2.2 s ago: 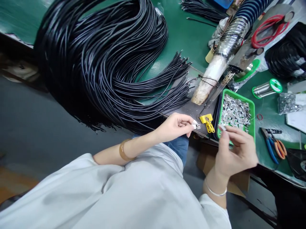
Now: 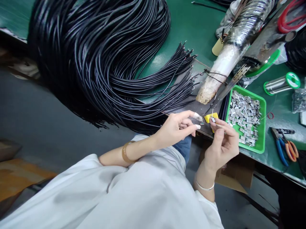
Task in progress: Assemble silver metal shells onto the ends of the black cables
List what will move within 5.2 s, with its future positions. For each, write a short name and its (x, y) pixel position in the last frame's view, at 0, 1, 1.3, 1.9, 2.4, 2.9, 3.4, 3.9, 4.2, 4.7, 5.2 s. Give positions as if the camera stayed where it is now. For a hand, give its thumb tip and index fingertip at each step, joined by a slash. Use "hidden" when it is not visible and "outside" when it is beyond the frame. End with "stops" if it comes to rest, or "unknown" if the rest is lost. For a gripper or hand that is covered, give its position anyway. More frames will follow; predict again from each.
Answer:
black cable: (187, 126) (190, 118) (191, 115) (190, 116) (190, 115) (188, 118) (191, 117) (190, 119) (189, 118) (195, 133) (187, 125)
silver metal connector shell: (213, 120) (205, 119) (206, 116) (206, 117) (206, 116) (204, 118) (206, 118) (204, 121) (206, 119) (209, 134) (196, 125)
thin solder wire: (213, 111) (208, 121) (206, 123) (204, 123) (206, 121) (215, 111) (214, 112) (212, 113) (212, 115) (212, 118) (213, 118)
left hand: (200, 127)/(199, 123) (201, 121)/(201, 122) (202, 118)/(203, 120) (200, 121)/(201, 120) (202, 118)/(201, 120) (199, 120)/(198, 122) (199, 122)/(203, 121) (201, 123)/(198, 125) (203, 121)/(199, 123) (205, 135)/(203, 138) (200, 131)/(197, 132)
right hand: (218, 129)/(216, 126) (202, 129)/(205, 131) (203, 127)/(205, 129) (203, 126)/(206, 128) (204, 125)/(205, 125) (203, 126)/(204, 126) (204, 124)/(205, 122) (203, 127)/(206, 126) (204, 126)/(205, 124) (211, 130)/(214, 131) (200, 132)/(199, 127)

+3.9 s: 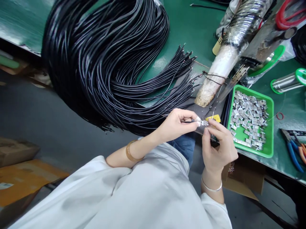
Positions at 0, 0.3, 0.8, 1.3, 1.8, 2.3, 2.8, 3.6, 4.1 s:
black cable: (189, 122) (189, 121) (194, 137) (186, 128) (186, 127) (186, 124) (189, 120) stops
silver metal connector shell: (205, 123) (206, 122) (210, 137) (196, 128) (204, 126) (203, 123) (206, 119) (204, 121) (204, 122)
left hand: (201, 126)/(199, 128) (202, 124)/(200, 126) (205, 139)/(203, 141) (200, 134)/(197, 136) (199, 131)/(198, 133) (200, 126)/(198, 129) (202, 122)/(202, 125) (201, 124)/(199, 128) (200, 123)/(199, 128)
right hand: (204, 130)/(206, 129) (204, 129)/(205, 127) (212, 133)/(215, 134) (200, 135)/(198, 130) (210, 135)/(212, 135) (203, 130)/(206, 129) (204, 126)/(206, 125) (204, 127)/(205, 126) (203, 128)/(204, 128)

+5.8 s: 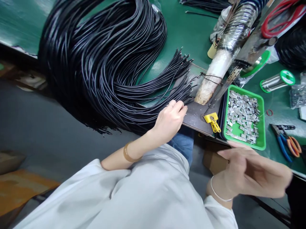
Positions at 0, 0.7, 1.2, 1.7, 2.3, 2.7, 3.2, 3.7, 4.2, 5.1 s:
black cable: hidden hidden (179, 102) (188, 111) (188, 124) (188, 125) (189, 126) (194, 129) (188, 125) (189, 120)
silver metal connector shell: hidden hidden (245, 122) (240, 126) (212, 125) (203, 122) (203, 121) (205, 122) (209, 122) (203, 119)
left hand: (182, 114)/(184, 111) (180, 113)/(181, 113) (178, 105)/(182, 105) (183, 117)/(183, 118) (202, 129)/(201, 133) (201, 126)/(199, 129) (200, 125)/(200, 128) (200, 128)/(202, 130) (203, 128)/(198, 129) (202, 121)/(200, 125)

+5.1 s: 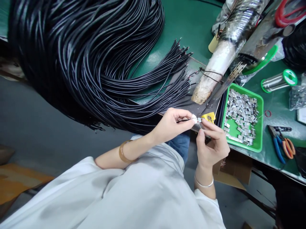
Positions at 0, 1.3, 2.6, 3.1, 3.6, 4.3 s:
black cable: (185, 120) (186, 118) (186, 118) (185, 120) (185, 120) (189, 125)
silver metal connector shell: (200, 120) (201, 120) (202, 118) (201, 120) (201, 119) (203, 126)
right hand: (199, 130)/(202, 131) (199, 126)/(202, 129) (200, 125)/(202, 126) (198, 127)/(200, 129) (198, 125)/(200, 125) (206, 126)/(210, 127)

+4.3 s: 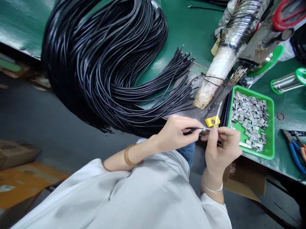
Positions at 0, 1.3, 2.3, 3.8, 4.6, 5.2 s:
black cable: (192, 129) (189, 121) (189, 122) hidden hidden hidden
silver metal connector shell: (207, 130) (204, 122) (205, 120) hidden hidden hidden
black cable: hidden hidden hidden (164, 94) (187, 128) (186, 132)
silver metal connector shell: hidden hidden hidden hidden (239, 138) (204, 129)
thin solder wire: (218, 116) hidden hidden (249, 111) hidden hidden
left hand: (198, 131)/(201, 133) (197, 124)/(196, 128) (197, 124)/(199, 126) (169, 97)/(171, 93) (199, 135)/(198, 133) (203, 136)/(201, 136)
right hand: (209, 130)/(213, 131) (203, 128)/(205, 129) (202, 130)/(204, 133) (264, 146)/(274, 138) (233, 137)/(240, 145) (205, 133)/(204, 132)

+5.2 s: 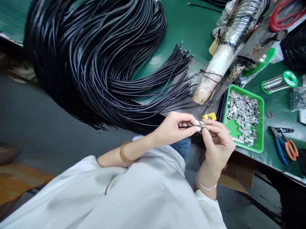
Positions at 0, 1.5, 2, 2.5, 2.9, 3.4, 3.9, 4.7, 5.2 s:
black cable: (185, 127) (185, 123) (184, 121) (187, 117) stops
silver metal connector shell: (202, 124) (210, 123) (203, 122) (203, 117) (203, 117) (201, 121) (203, 118) stops
thin solder wire: hidden (210, 114) hidden hidden hidden hidden (204, 123) hidden hidden
left hand: (201, 131)/(199, 131) (200, 130)/(195, 128) (200, 125)/(196, 126) (199, 121)/(199, 122) (200, 120)/(199, 121) (195, 124)/(193, 126) (197, 122)/(195, 123) (198, 121)/(198, 122) (197, 121)/(196, 124)
right hand: (203, 128)/(202, 127) (213, 132)/(212, 127) (204, 129)/(207, 130) (200, 125)/(202, 125) (199, 125)/(201, 125) (217, 131)/(218, 129) (202, 127)/(205, 128) (202, 124)/(204, 126) (201, 127)/(204, 128)

